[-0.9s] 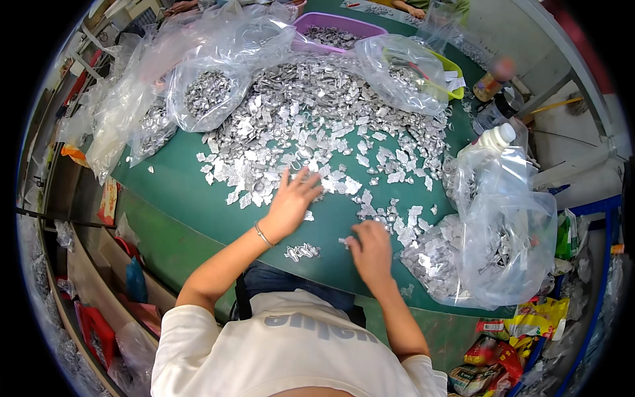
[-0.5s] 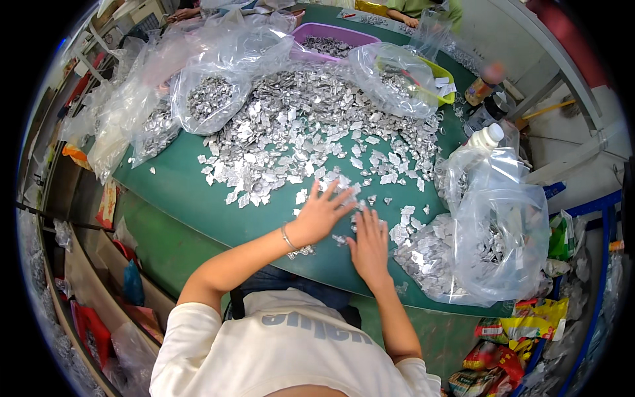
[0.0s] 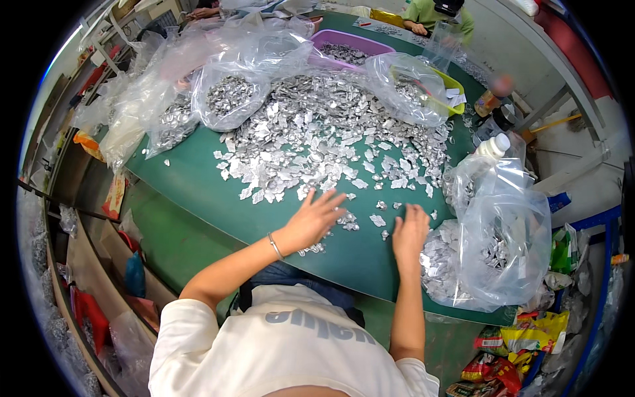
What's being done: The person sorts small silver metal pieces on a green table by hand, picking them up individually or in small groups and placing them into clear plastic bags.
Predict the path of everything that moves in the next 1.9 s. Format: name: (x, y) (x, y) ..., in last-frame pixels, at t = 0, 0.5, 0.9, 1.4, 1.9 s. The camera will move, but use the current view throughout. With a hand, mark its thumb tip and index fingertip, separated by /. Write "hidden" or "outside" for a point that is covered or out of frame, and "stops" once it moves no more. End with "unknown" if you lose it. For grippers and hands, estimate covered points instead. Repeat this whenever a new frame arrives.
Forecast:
small bunch of silver metal pieces: (346, 219) (348, 218) (353, 205) (347, 196) (345, 196)
left hand: (329, 225)/(345, 210) (337, 241)/(357, 231) (319, 204)/(335, 191) (326, 212)/(339, 204) (335, 205)/(342, 194)
right hand: (398, 221)/(407, 206) (386, 230)/(408, 222) (360, 218)/(370, 204) (364, 211)/(365, 197) (351, 207)/(357, 203)

